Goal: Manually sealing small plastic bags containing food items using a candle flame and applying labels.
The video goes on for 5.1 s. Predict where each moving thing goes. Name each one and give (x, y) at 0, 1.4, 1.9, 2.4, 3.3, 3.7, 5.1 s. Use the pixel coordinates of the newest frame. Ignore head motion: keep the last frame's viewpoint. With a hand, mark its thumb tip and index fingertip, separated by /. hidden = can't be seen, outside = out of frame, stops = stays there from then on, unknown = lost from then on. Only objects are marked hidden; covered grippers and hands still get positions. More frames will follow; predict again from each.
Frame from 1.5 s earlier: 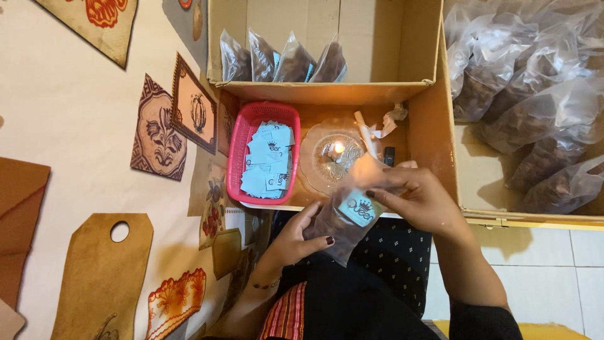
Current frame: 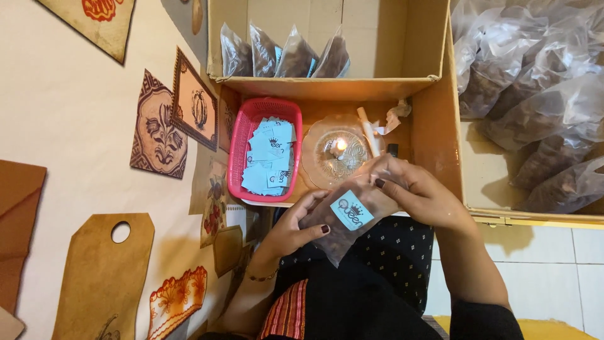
small plastic food bag with blue Queen label: (349, 215) (348, 222) (348, 225) (346, 222) (353, 212) (345, 221) (332, 211)
left hand: (331, 231)/(333, 192) (330, 230)/(335, 194) (330, 233)/(336, 196) (329, 227)/(335, 191) (332, 240)/(331, 194) (331, 238)/(331, 203) (310, 200)/(307, 184)
right hand: (379, 179)/(366, 183) (377, 181)/(365, 193) (376, 180)/(367, 194) (386, 183)/(372, 190) (391, 185)/(385, 185) (351, 234)/(343, 238) (352, 196)/(348, 192)

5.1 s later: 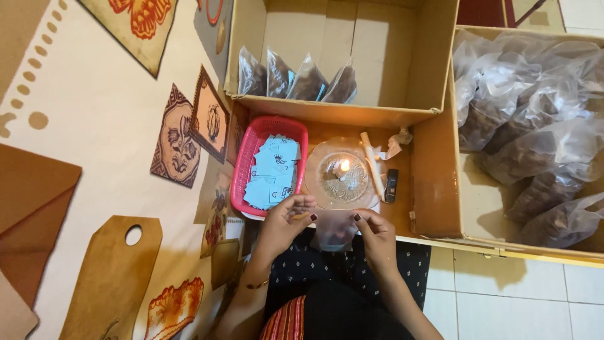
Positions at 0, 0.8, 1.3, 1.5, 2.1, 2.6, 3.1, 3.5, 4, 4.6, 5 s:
small plastic food bag with blue Queen label: (335, 229) (334, 219) (347, 215) (348, 217) (351, 215) (357, 214) (355, 215) (350, 214) stops
left hand: (315, 217)/(312, 200) (311, 193)/(314, 191) (325, 182)/(322, 168) (340, 186)/(335, 180) (340, 181)/(339, 182) (343, 173)/(342, 174) (338, 173)/(338, 172) (333, 175)/(333, 174) (335, 177)/(336, 177) (331, 176)/(332, 175) (328, 177)/(329, 178)
right hand: (355, 216)/(351, 212) (365, 194)/(365, 190) (366, 186)/(366, 184) (361, 186)/(361, 183) (361, 176)/(363, 177) (365, 168)/(363, 167) (361, 166)/(360, 167) (355, 166)/(354, 168) (358, 177)/(356, 180) (353, 173)/(354, 178) (350, 171)/(350, 176)

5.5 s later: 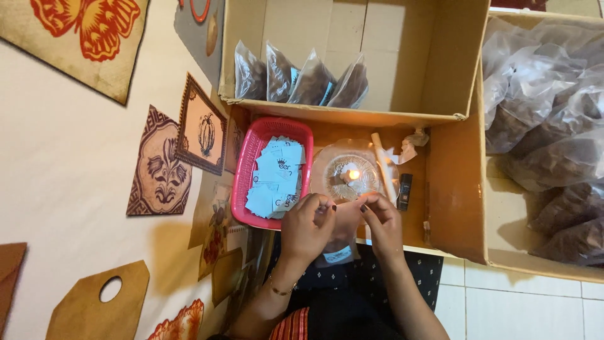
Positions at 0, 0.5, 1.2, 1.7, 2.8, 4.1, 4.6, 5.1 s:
small plastic food bag with blue Queen label: (342, 234) (349, 242) (351, 247) (352, 242) (343, 229) (342, 228) (351, 227) (357, 229)
left hand: (331, 210)/(332, 208) (342, 227)/(342, 226) (342, 233)/(343, 232) (348, 221)/(347, 217) (311, 189)/(318, 178) (318, 179)/(318, 173) (330, 179)/(330, 173) (337, 180)/(336, 172)
right hand: (359, 204)/(359, 201) (356, 221)/(360, 220) (364, 223)/(366, 224) (364, 215)/(365, 217) (367, 184)/(376, 173) (373, 184)/(380, 171) (384, 184)/(393, 172) (393, 186)/(402, 174)

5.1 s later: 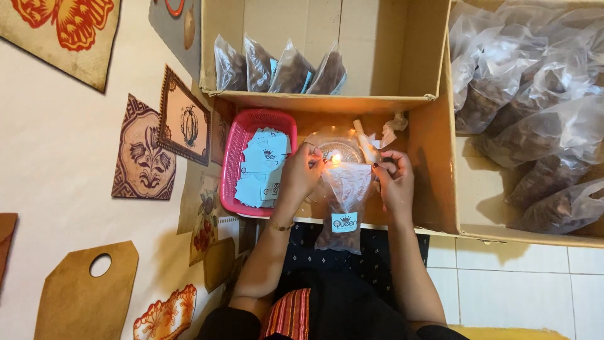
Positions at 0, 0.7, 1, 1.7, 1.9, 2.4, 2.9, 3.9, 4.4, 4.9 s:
small plastic food bag with blue Queen label: (343, 209) (336, 208) (332, 208) (325, 212) (329, 214) (334, 214) (335, 215) (334, 211) stops
left hand: (322, 163)/(321, 156) (304, 168)/(302, 163) (299, 168)/(298, 163) (296, 181)/(295, 172) (317, 188)/(317, 174) (332, 187)/(332, 178) (334, 186)/(335, 180) (326, 174)/(325, 175) (329, 165)/(328, 168) (325, 165)/(326, 167)
right hand: (376, 167)/(384, 154) (357, 163)/(364, 150) (354, 163)/(360, 151) (348, 172)/(356, 163) (348, 176)/(356, 167) (352, 178)/(359, 168) (354, 178)/(362, 169) (352, 169)/(360, 159) (354, 164)/(360, 155) (352, 162)/(358, 154)

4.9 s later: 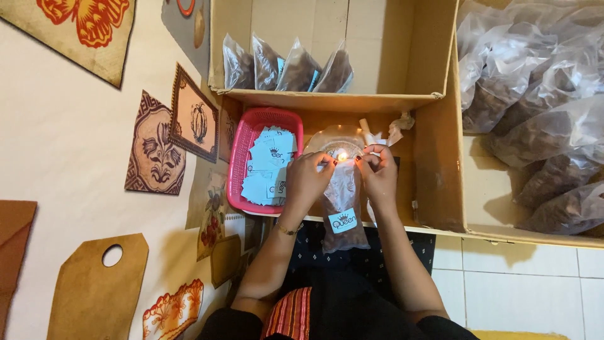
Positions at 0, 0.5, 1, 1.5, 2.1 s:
left hand: (331, 164)/(332, 166) (326, 167)/(326, 168) (328, 166)/(327, 168) (329, 165)/(328, 166) (336, 192)/(336, 185)
right hand: (358, 161)/(364, 153) (354, 161)/(361, 156) (355, 162)/(363, 156) (355, 162)/(363, 155) (360, 184)/(363, 180)

